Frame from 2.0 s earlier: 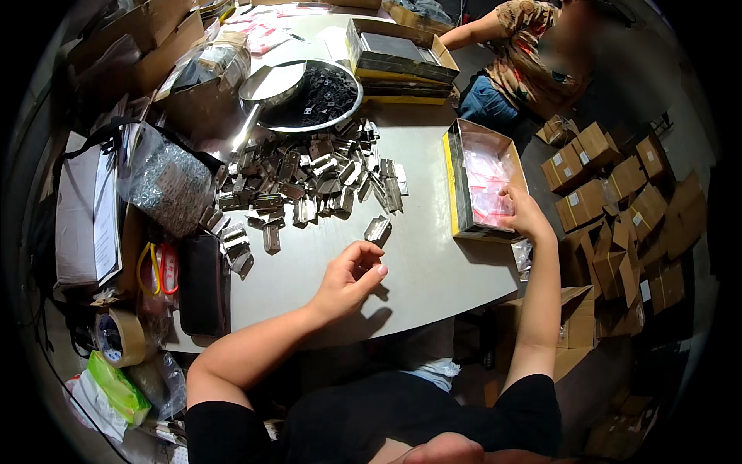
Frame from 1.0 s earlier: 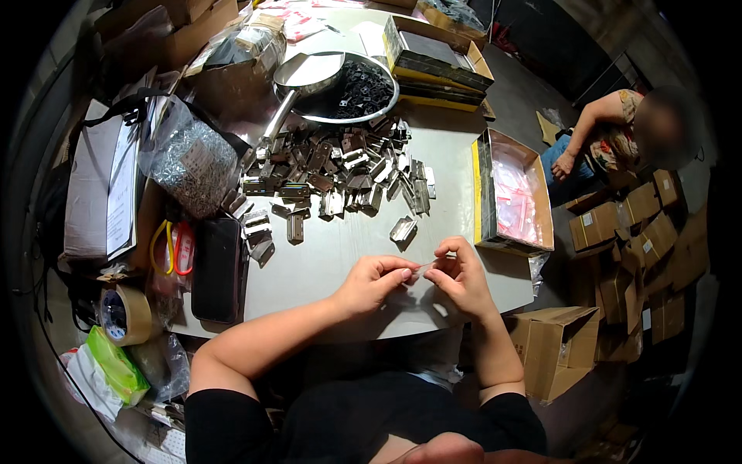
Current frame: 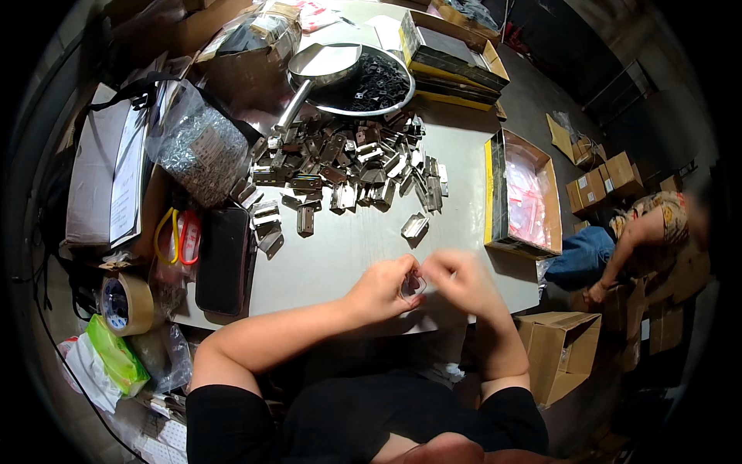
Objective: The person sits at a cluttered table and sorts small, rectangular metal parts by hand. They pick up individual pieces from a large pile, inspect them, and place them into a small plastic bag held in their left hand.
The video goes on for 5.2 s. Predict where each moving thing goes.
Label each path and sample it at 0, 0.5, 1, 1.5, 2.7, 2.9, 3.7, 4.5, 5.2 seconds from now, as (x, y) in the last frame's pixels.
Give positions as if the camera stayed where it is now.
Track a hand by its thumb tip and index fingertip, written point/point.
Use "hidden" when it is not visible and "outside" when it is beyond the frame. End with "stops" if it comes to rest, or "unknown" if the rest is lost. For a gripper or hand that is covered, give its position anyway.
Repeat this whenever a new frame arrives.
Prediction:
small clear zip bag: (412, 288) (419, 305) (417, 296) (412, 295) (413, 287) (410, 279) (410, 288) (412, 288) (406, 283)
small metal hinge plate: (417, 227) (433, 241) (435, 244) (413, 292) hidden hidden hidden hidden hidden
small metal hinge plate: (412, 224) (416, 242) (415, 235) (415, 235) hidden hidden hidden hidden hidden
small metal hinge plate: (434, 198) (434, 198) (434, 198) (434, 198) (438, 203) (438, 210) (411, 276) hidden hidden
small metal hinge plate: hidden hidden hidden hidden (433, 183) (433, 183) (433, 183) (441, 175) (415, 266)
left hand: (419, 301)/(417, 274) (431, 319)/(428, 299) (432, 314)/(428, 295) (431, 315)/(429, 298) (435, 307)/(433, 290) (433, 296)/(431, 280) (431, 309)/(435, 289) (432, 307)/(436, 287) (432, 294)/(432, 273)
right hand: (422, 272)/(427, 270) (440, 247)/(440, 233) (446, 245)/(450, 241) (425, 253)/(429, 245) (442, 204)/(449, 205) (445, 208)/(451, 210) (421, 250)/(420, 250) (446, 174)/(456, 179) (436, 256)/(433, 246)

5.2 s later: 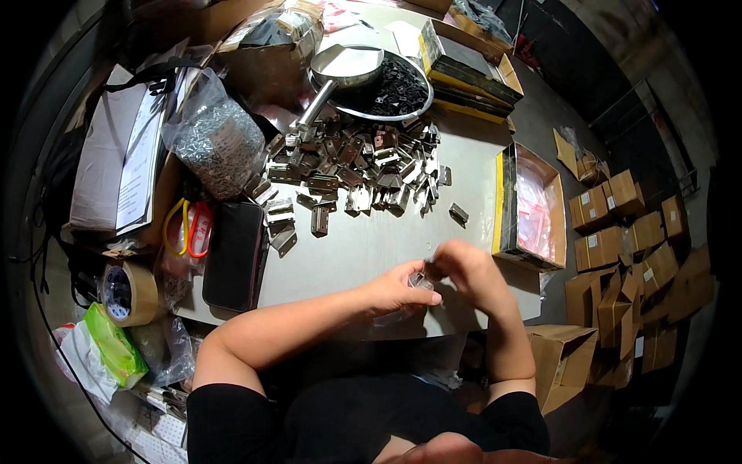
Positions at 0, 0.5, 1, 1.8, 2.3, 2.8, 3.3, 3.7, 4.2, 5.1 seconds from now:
small metal hinge plate: (458, 213) (458, 213) (457, 213) (451, 222) (442, 227) (430, 231) (432, 228) (430, 232) (439, 227) (441, 234)
small metal hinge plate: hidden hidden hidden hidden (451, 222) (446, 231) (445, 226) hidden hidden (462, 246)
right hand: (446, 263)/(443, 253) (435, 287)/(433, 276) (459, 214)/(465, 210) (451, 231)/(461, 228) (450, 224)/(459, 220) (442, 237)/(450, 232) (436, 235)/(444, 226) (435, 241)/(438, 232) (439, 237)/(444, 228) (439, 294)/(435, 286)

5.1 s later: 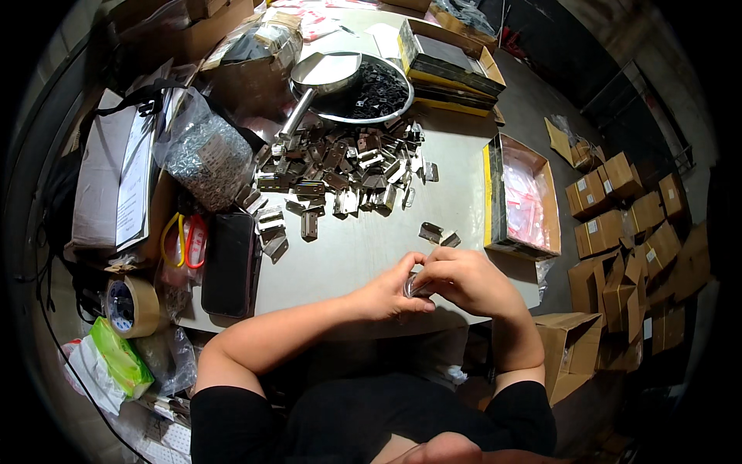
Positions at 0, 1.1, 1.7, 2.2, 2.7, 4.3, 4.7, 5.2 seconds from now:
small clear zip bag: (412, 287) (408, 264) (414, 267) (556, 307) (582, 355) hidden hidden hidden
small clear zip bag: hidden hidden hidden hidden (514, 197) (408, 274) (401, 281) (401, 276)
small metal hinge plate: (449, 240) (449, 240) (449, 240) (449, 240) (449, 240) (447, 231) (428, 217) (428, 234)
left hand: (435, 306)/(430, 269) (420, 272)/(416, 252) (400, 251)/(400, 253) (400, 257)/(399, 253) (405, 255)/(402, 248) (419, 272)/(417, 273) (422, 282)/(415, 263) (422, 279)/(417, 260)
right hand: (430, 290)/(425, 281) (421, 274)/(425, 263) (417, 262)/(423, 257) (567, 316)/(566, 324) (514, 204)/(511, 196) (448, 245)/(455, 237) (431, 230)/(433, 220) (424, 252)/(432, 235)

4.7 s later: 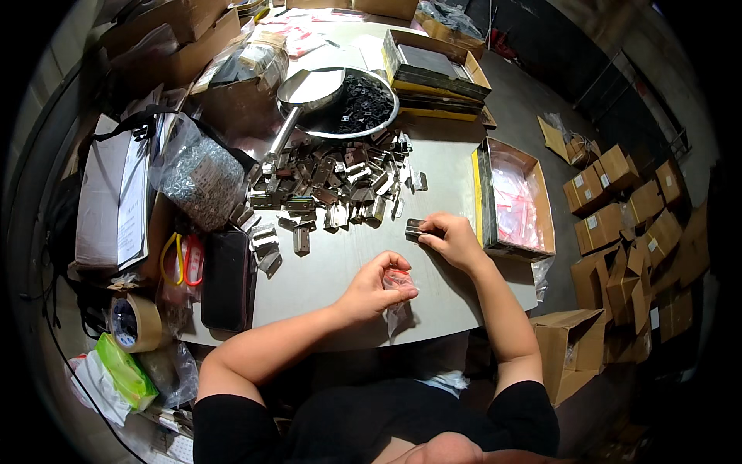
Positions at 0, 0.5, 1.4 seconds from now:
small clear zip bag: (398, 290) (397, 286) (395, 313)
small metal hinge plate: (414, 231) (414, 250) (403, 305)
small metal hinge plate: (419, 226) (419, 243) (407, 304)
left hand: (415, 291)/(407, 272) (414, 288)/(410, 269) (414, 329)/(428, 308)
right hand: (424, 238)/(425, 229) (416, 261)/(424, 244) (432, 306)/(407, 301)

